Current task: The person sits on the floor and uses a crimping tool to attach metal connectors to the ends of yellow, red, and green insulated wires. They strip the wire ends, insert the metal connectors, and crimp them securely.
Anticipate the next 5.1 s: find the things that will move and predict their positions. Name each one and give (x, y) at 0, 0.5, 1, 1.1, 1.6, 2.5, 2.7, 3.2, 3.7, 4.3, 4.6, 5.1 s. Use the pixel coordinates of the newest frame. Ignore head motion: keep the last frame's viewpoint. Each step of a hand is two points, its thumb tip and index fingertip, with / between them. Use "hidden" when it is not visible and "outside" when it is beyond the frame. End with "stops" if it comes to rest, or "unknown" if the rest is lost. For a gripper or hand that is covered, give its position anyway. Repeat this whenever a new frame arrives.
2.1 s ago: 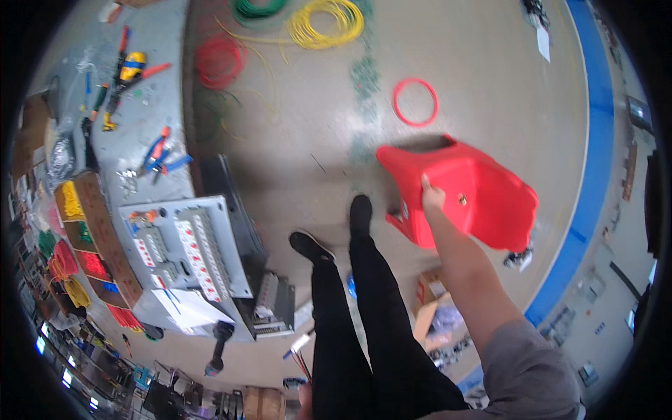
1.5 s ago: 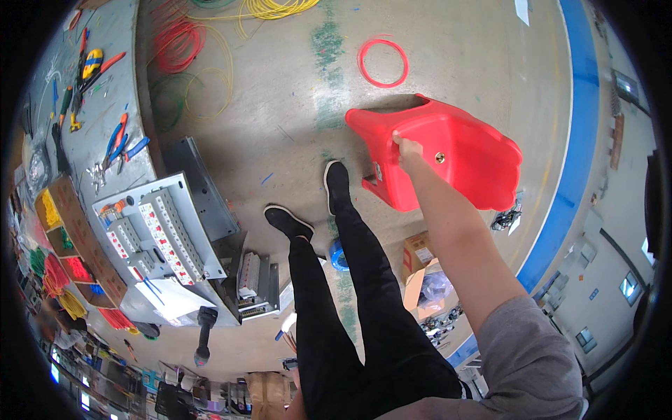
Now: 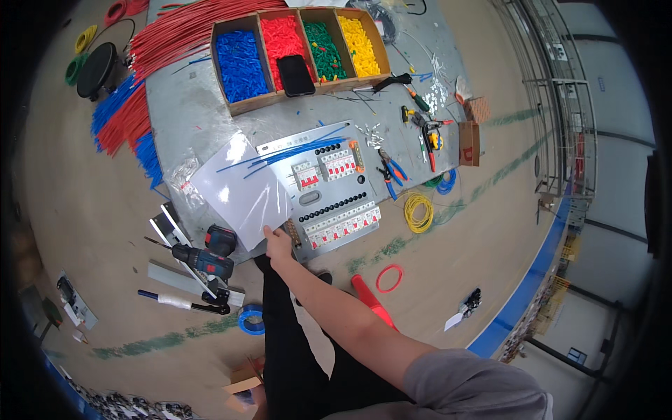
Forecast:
white paper sheet: (242, 189) (249, 198) (281, 158) (292, 160) (242, 213) (246, 197) stops
bunch of yellow wires: hidden hidden hidden hidden hidden hidden hidden hidden (310, 377) (286, 419) outside hidden
bunch of red and green wires: hidden hidden hidden hidden hidden hidden hidden hidden (308, 383) (296, 418) outside hidden
left hand: (270, 378)/(266, 383) (307, 378)/(302, 385) (340, 365)/(338, 372) (340, 362)/(338, 370) (329, 353)/(325, 361) (310, 350)/(305, 358) (305, 351)/(300, 358) (303, 362)/(298, 369) (319, 381)/(321, 385) (283, 417)/(291, 413) outside unknown
right hand: (265, 226)/(264, 230) (304, 213)/(301, 218) (321, 201)/(322, 201) (309, 213)/(313, 217) (289, 244)/(296, 252) (342, 231)/(346, 212) (340, 231)/(346, 212) (340, 230)/(346, 212) (349, 225)/(354, 199) (373, 281)/(379, 272) (372, 294)/(379, 284) (288, 302)/(293, 291)

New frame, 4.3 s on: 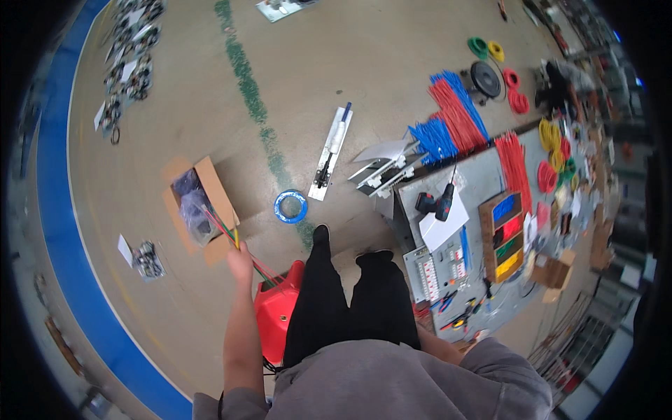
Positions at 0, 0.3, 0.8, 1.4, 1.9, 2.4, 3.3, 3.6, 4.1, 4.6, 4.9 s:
bunch of yellow wires: (236, 239) (143, 219) hidden outside outside outside outside outside outside outside outside
bunch of red and green wires: (242, 252) (161, 220) hidden outside outside outside outside outside outside outside outside
left hand: (246, 237)/(244, 246) (141, 208)/(159, 218) unknown
right hand: (400, 308)/(401, 311) (414, 308)/(415, 311) (427, 258)/(425, 259) (420, 188)/(412, 194) (372, 135)/(365, 143) (337, 143)/(331, 142) (453, 12)/(448, 14) (462, 8)/(456, 9) outside outside outside

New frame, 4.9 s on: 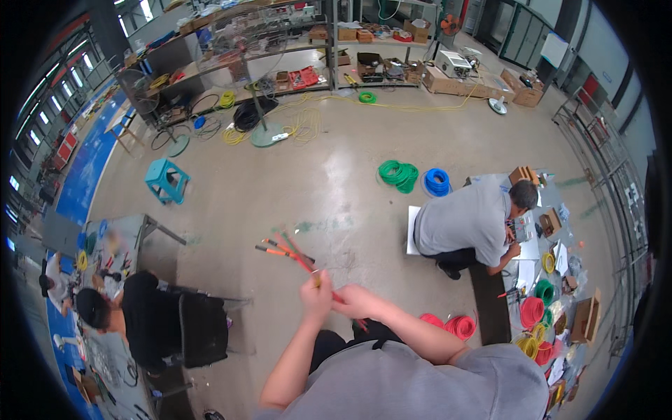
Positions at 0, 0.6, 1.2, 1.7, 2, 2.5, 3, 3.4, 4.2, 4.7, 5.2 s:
bunch of yellow wires: (316, 280) (256, 168) (294, 221) (330, 206) (339, 213) (339, 225) stops
bunch of red and green wires: (320, 278) (271, 153) (227, 134) (244, 181) (276, 204) (278, 221) stops
left hand: (327, 274)/(328, 288) (264, 158)/(261, 163) (286, 216)/(294, 220) (323, 206)/(330, 204) (335, 214)/(340, 210) (329, 226)/(334, 225) stops
right hand: (331, 305)/(339, 306) (275, 162)/(286, 166) (221, 140)/(231, 136) (249, 182)/(253, 176) (275, 197)/(274, 193) (275, 216)/(270, 215) (300, 236)/(301, 241) (271, 249)/(267, 249) (270, 252)/(267, 252) (271, 251)/(268, 251) (271, 237)/(269, 238)

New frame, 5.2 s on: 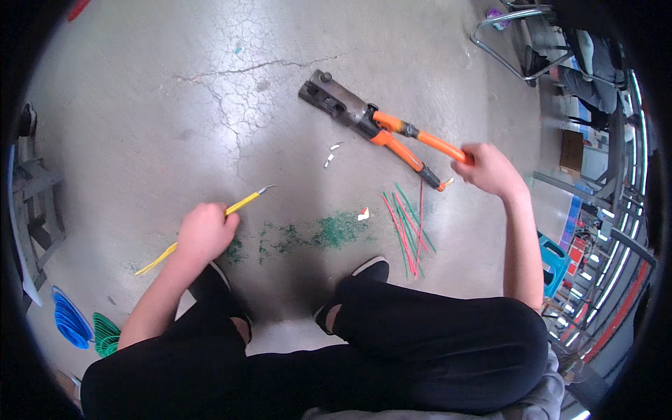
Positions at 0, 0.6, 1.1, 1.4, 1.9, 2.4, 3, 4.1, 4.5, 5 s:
bunch of yellow wires: (207, 226) (200, 206) (203, 188) (174, 200) (198, 196) (177, 168) (175, 188) (220, 206) (213, 200) (211, 197)
orange-handled crimping tool: (382, 128) (374, 141) (373, 170) (318, 163) (311, 169) (288, 165) (303, 179) (311, 181) stops
left hand: (233, 214)/(222, 222) (228, 190)/(218, 199) (233, 167)/(228, 166) (204, 169)/(199, 165) (226, 168)/(225, 163) (204, 145)/(204, 143) (201, 160)/(198, 160) (245, 177)/(241, 174) (247, 170)/(244, 163) (245, 167)/(246, 154)
right hand: (460, 166)/(464, 165) (458, 231)/(461, 226) (454, 301)/(458, 291) (416, 281)/(414, 271) (404, 274)/(401, 262) (362, 290)/(364, 275) (392, 301)/(388, 283) (421, 299)/(422, 289) stops

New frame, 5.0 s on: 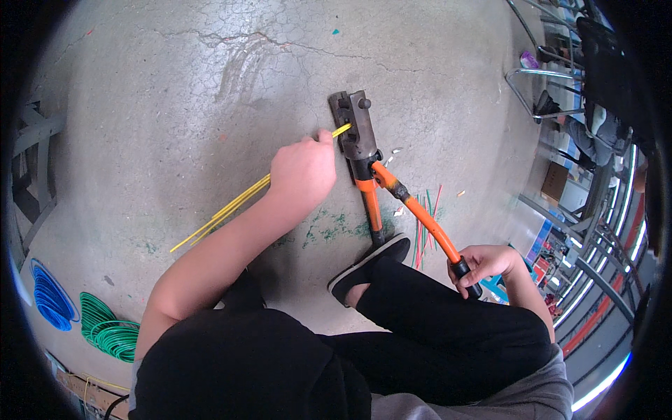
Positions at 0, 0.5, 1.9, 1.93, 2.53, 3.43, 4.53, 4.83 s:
bunch of yellow wires: (271, 177) (260, 176) (252, 173) stops
right hand: (462, 287)/(457, 283) (434, 278)/(428, 275) (429, 275)/(429, 271) (435, 278)/(434, 275) (420, 271)/(414, 267) (444, 283)/(440, 282) (443, 283)/(434, 283) (445, 276)/(446, 273)

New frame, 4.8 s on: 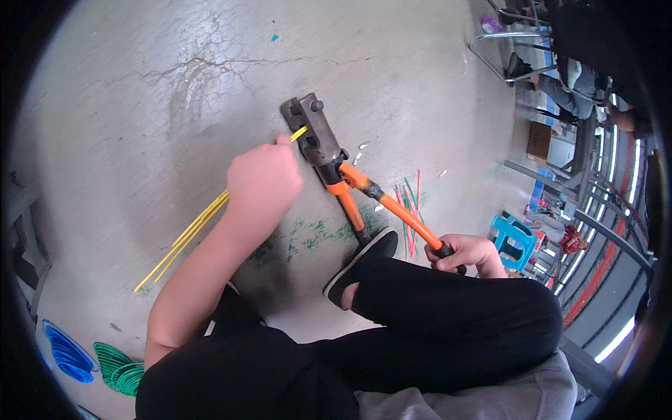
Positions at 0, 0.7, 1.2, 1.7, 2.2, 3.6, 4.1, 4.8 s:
bunch of yellow wires: (222, 199) (229, 193) (229, 194) (230, 195) (230, 192) (222, 183) (217, 170) (217, 170)
left hand: (286, 158)/(278, 156) (292, 146)/(289, 144) (300, 141)/(296, 139) (301, 142)/(298, 140) (297, 145)/(295, 143) (299, 136)/(293, 133) (291, 134)/(287, 129) (288, 133)/(286, 127)
right hand: (439, 269)/(440, 265) (406, 256)/(415, 259) (416, 249)/(421, 261) (404, 238)/(402, 253) (411, 242)/(408, 256) (429, 242)/(427, 266) (416, 249)/(412, 265) (389, 255)/(384, 260)

